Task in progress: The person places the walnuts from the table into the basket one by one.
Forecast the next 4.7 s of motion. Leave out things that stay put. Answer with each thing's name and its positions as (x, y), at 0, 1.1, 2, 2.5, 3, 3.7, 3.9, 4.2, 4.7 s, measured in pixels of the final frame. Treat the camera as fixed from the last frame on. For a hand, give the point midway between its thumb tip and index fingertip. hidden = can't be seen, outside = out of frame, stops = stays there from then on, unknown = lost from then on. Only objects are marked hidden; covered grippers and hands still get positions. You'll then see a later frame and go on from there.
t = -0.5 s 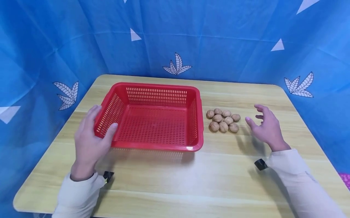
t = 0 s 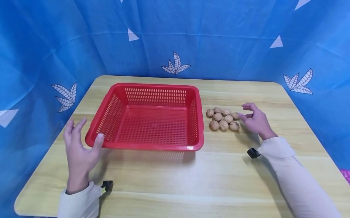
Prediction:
brown walnut: (236, 116) (236, 116) (234, 104) (220, 97) (204, 95) (186, 97) (181, 98) (176, 102) (115, 136)
left hand: (91, 127) (101, 129) stops
right hand: (239, 110) (234, 114) (232, 102) (217, 96) (201, 92) (183, 95) (179, 96) (173, 101) (171, 104)

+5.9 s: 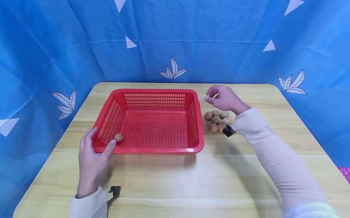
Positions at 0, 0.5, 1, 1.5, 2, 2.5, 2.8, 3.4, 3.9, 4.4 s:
brown walnut: (224, 114) (224, 114) (224, 114) (224, 114) (224, 115) (224, 115) (225, 114) (225, 110) (222, 106) (218, 103)
right hand: (205, 98) (217, 102) (222, 109) (224, 111) (222, 113) (222, 113) (223, 112) (223, 108) (219, 105) (215, 101)

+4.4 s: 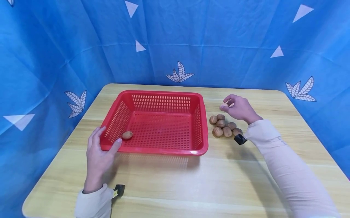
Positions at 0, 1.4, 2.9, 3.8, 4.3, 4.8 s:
brown walnut: (224, 107) (199, 99) (177, 110) (188, 132) stops
right hand: (221, 105) (195, 98) (173, 109) (188, 103) (203, 103) (216, 108)

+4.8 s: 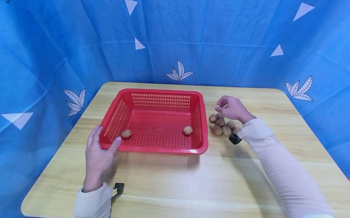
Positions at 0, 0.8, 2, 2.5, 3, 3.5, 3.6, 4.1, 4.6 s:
brown walnut: (231, 124) (230, 124) (230, 118) (229, 112) (225, 107) (220, 103) (218, 103) (208, 101) (200, 102)
right hand: (215, 107) (226, 118) (226, 115) (223, 111) (221, 105) (214, 102) (213, 101) (203, 100) (194, 102)

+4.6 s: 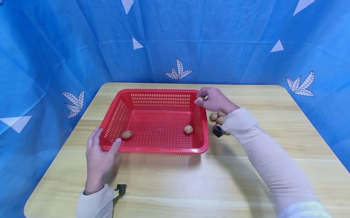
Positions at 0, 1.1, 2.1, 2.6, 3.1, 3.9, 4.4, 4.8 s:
brown walnut: (200, 101) (124, 144) stops
brown walnut: (221, 114) (221, 114) (221, 114) (221, 114) (221, 114) (220, 109) (218, 104) (216, 100)
right hand: (194, 100) (184, 102) (208, 101) (215, 108) (217, 113) (218, 108) (215, 103) (212, 99)

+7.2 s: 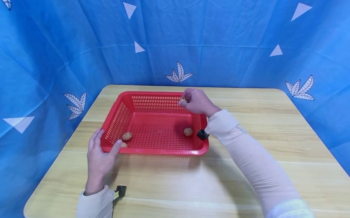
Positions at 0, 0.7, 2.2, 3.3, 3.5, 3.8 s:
brown walnut: (183, 102) (139, 146) stops
right hand: (178, 102) (176, 103) (213, 103) (230, 127) stops

